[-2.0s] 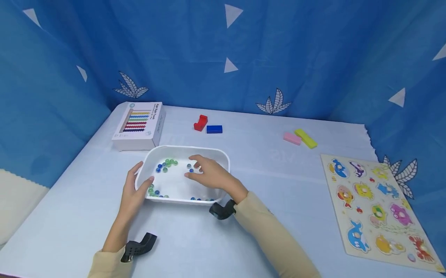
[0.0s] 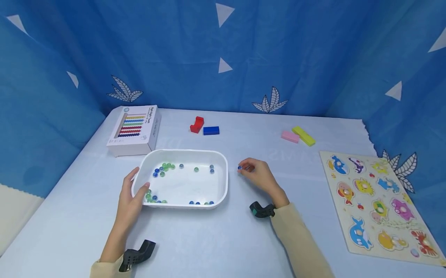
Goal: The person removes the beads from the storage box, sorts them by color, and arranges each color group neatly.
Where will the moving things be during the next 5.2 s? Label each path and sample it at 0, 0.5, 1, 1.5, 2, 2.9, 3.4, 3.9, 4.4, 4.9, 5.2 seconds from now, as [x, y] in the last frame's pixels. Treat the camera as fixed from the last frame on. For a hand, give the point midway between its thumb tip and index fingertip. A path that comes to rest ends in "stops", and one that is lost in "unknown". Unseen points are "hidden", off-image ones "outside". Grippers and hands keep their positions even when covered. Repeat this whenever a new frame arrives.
blue glass bead: hidden hidden hidden hidden hidden [151, 184] [147, 183] [183, 160] [252, 165] [250, 171] [250, 171]
right hand: [239, 169] [236, 172] [237, 171] [200, 151] [150, 166] [147, 186] [144, 185] [182, 161] [251, 167] [250, 173] [250, 173]

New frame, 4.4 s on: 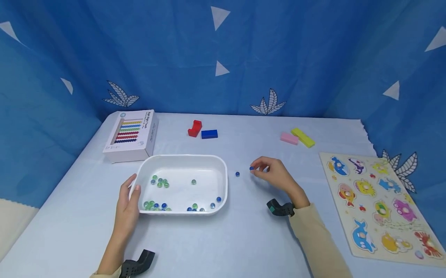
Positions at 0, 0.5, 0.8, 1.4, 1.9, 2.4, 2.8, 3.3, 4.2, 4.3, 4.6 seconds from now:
right hand: [251, 170] [250, 176] [249, 176] [249, 177] [249, 176] [250, 175] [252, 171] [251, 165] [197, 168] [197, 169] [203, 174]

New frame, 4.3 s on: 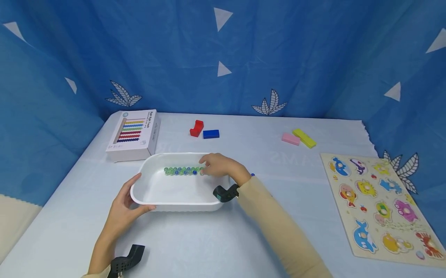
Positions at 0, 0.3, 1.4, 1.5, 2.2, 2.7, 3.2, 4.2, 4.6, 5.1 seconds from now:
blue glass bead: hidden [206, 169] [231, 156] [244, 155] [270, 176] [264, 176] stops
right hand: [199, 169] [204, 173] [230, 156] [244, 155] [269, 178] [263, 178] [263, 178] [255, 167] [194, 170] [184, 174]

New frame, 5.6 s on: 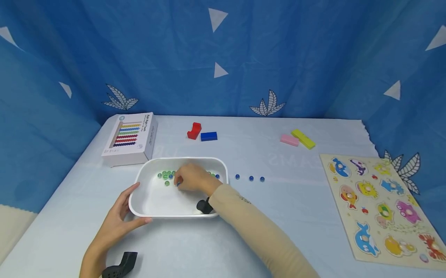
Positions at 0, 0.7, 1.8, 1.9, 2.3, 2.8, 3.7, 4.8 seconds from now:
blue glass bead: [178, 184] [212, 161] [274, 179] stops
blue glass bead: hidden [192, 176] [192, 176] [192, 176] [192, 176] [192, 176] hidden [180, 171]
right hand: [175, 188] [211, 163] [274, 181] [274, 181] [274, 182] [274, 180] [184, 172] [177, 174]

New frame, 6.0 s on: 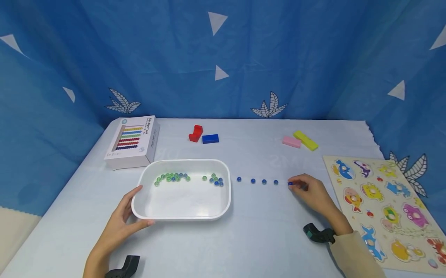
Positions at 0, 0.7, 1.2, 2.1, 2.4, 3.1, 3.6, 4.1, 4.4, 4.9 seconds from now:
blue glass bead: hidden hidden hidden hidden hidden [165, 185] [159, 184] [215, 161] [278, 164] [305, 186]
right hand: [291, 187] [288, 185] [289, 185] [227, 164] [179, 175] [163, 188] [156, 188] [214, 164] [279, 166] [307, 189]

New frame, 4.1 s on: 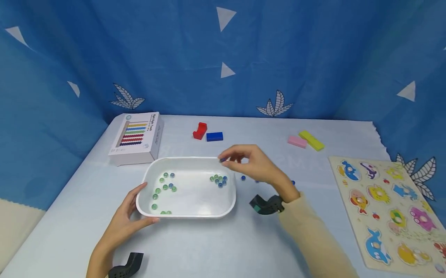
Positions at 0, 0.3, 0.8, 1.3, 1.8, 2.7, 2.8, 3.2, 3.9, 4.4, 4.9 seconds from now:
blue glass bead: [222, 160] [285, 164] [311, 186] [305, 184] stops
right hand: [221, 162] [285, 165] [313, 189] [307, 187] [307, 187] [305, 177] [300, 171] [263, 166] [197, 169] [183, 174] [175, 182]

